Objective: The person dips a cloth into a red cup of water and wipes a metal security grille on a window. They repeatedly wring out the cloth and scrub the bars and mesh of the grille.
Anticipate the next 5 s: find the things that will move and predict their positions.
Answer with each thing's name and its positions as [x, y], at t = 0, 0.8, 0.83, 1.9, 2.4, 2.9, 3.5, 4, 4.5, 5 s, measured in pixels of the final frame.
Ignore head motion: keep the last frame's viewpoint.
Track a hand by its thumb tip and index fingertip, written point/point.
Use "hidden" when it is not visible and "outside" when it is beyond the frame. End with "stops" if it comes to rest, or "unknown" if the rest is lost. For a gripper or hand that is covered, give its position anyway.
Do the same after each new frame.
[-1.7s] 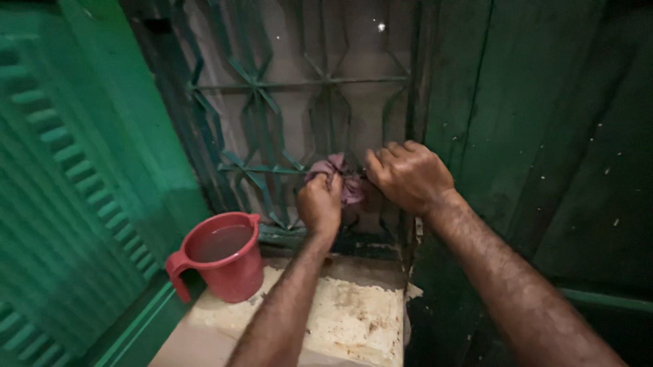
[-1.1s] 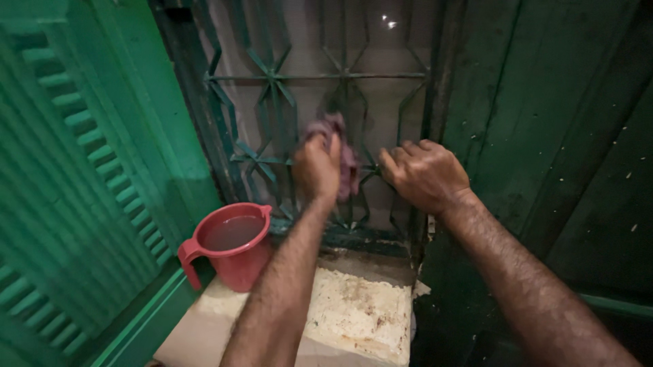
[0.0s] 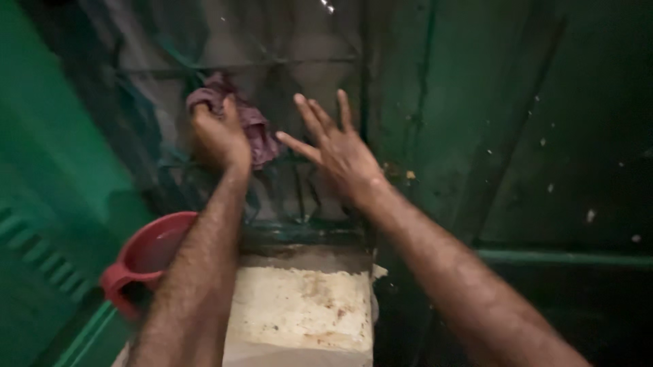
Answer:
purple cloth: [235, 118] [246, 163] [245, 161] [243, 144] [219, 146] [216, 136] [264, 198] [270, 230] [264, 190] [259, 188]
left hand: [230, 101]/[216, 107] [236, 146]/[225, 151] [234, 142]/[225, 145] [238, 127]/[224, 130] [210, 116]/[194, 120] [211, 115]/[195, 115] [259, 151]/[250, 157] [260, 253]/[250, 232] [214, 260]/[194, 227] [211, 264]/[190, 232]
right hand: [322, 163]/[275, 131] [311, 209]/[274, 149] [312, 211]/[276, 149] [281, 176]/[241, 99] [285, 177]/[246, 102] [281, 180]/[245, 106] [253, 185]/[237, 135] [275, 206]/[276, 200] [253, 193]/[268, 186] [248, 201]/[266, 197]

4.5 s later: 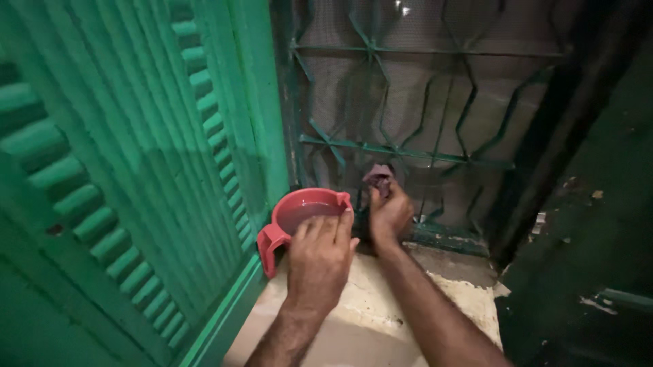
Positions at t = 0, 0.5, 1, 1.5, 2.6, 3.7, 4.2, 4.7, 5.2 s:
purple cloth: [382, 186] [378, 182] [365, 189] [378, 125] [296, 113] [297, 108] [337, 46] [327, 37] [337, 41]
left hand: [357, 243]/[348, 208] [354, 247]/[342, 212] [318, 185]/[301, 152] [312, 108]/[311, 71] [283, 73]/[295, 51] [293, 46]/[297, 42] [294, 31]/[283, 33] [296, 30]/[292, 36] [296, 37]/[291, 26]
right hand: [372, 187]/[385, 182] [367, 194]/[383, 192] [359, 197]/[386, 204] [376, 146]/[373, 116] [308, 123]/[302, 91] [309, 123]/[302, 94] [336, 57]/[329, 17] [337, 52]/[341, 20] [344, 59]/[340, 35]

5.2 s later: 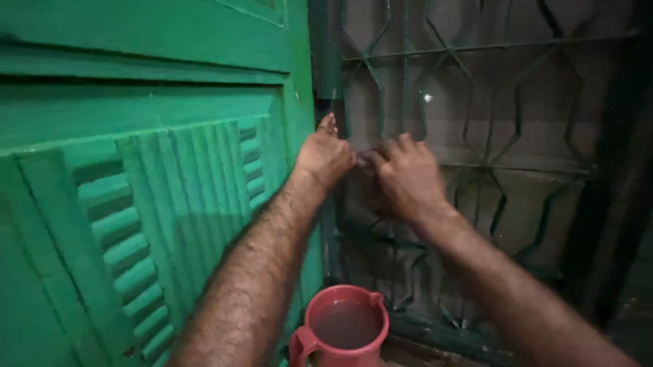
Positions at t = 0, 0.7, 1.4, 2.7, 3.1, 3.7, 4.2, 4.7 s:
purple cloth: [375, 163] [406, 151] [381, 104] [349, 118] [345, 116] [397, 119] [392, 137] [433, 57]
left hand: [340, 156]/[336, 147] [346, 159]/[344, 153] [341, 173]/[342, 170] [345, 190]/[345, 191] [334, 180]/[332, 183] [336, 181]/[336, 172] [341, 171]/[341, 171] [346, 169]/[346, 168]
right hand: [381, 177]/[378, 159] [385, 156]/[380, 140] [373, 127]/[369, 102] [349, 127]/[343, 108] [350, 130]/[344, 110] [378, 131]/[371, 105] [382, 151]/[377, 125] [424, 99]/[421, 45]

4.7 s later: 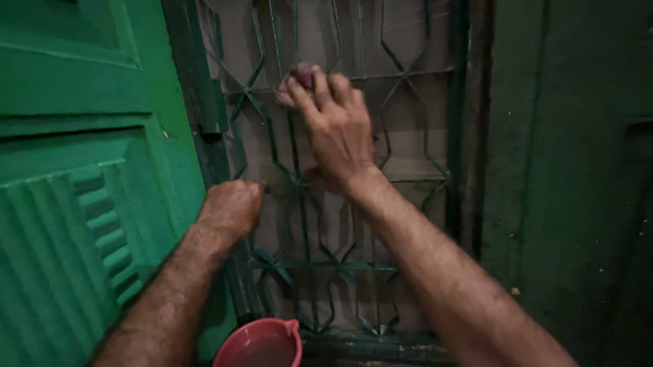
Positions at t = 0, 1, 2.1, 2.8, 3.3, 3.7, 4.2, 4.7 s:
purple cloth: [311, 94] [306, 167] [302, 150] [302, 166] [332, 131] [327, 133] [332, 122] [324, 122]
left hand: [252, 199]/[253, 198] [249, 202]/[253, 197] [254, 201]/[252, 204] [252, 202]/[253, 202] [254, 207]/[256, 203] [255, 209]/[258, 204] stops
right hand: [311, 130]/[298, 84] [301, 185]/[297, 168] [278, 142]/[289, 111] [308, 162]/[297, 141] [331, 145]/[333, 107] [327, 121]/[325, 91] [327, 133]/[335, 92] [336, 159]/[329, 110]

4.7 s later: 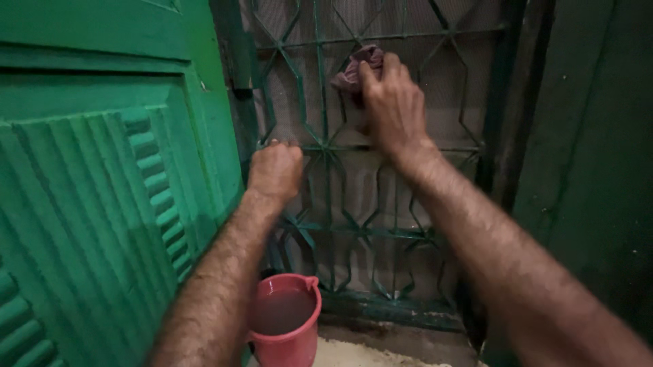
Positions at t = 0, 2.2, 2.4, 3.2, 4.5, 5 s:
purple cloth: [360, 75] hidden [353, 98] [367, 89] [384, 77] [384, 89]
left hand: [290, 169]/[292, 162] [297, 175]/[296, 168] [295, 175]/[295, 162] [291, 164]/[288, 143] [355, 166]/[352, 132] [352, 168]/[350, 137]

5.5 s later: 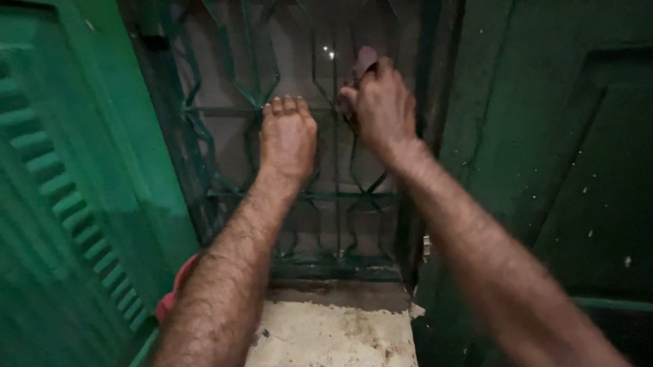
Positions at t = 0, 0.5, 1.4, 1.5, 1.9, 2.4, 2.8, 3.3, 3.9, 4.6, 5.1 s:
purple cloth: [360, 82] [362, 71] [373, 49] outside [393, 63] [389, 37] [390, 119] [366, 110] [314, 80] [329, 94] [295, 110]
left hand: [301, 136]/[296, 99] [298, 135]/[291, 95] [298, 135]/[290, 92] [298, 134]/[290, 92] [297, 136]/[290, 92] [299, 136]/[292, 94] [299, 135]/[292, 95] [295, 143]/[291, 102] [290, 157]/[293, 112] [258, 144]/[257, 92] [249, 144]/[253, 96]
right hand: [345, 91]/[370, 79] [341, 55]/[365, 63] [349, 63]/[380, 58] [353, 30]/[396, 24] [387, 87]/[399, 74] [383, 66]/[400, 34] [380, 126]/[384, 100] [369, 124]/[371, 111] [332, 99]/[335, 67] [338, 125]/[325, 89] [300, 130]/[298, 107]

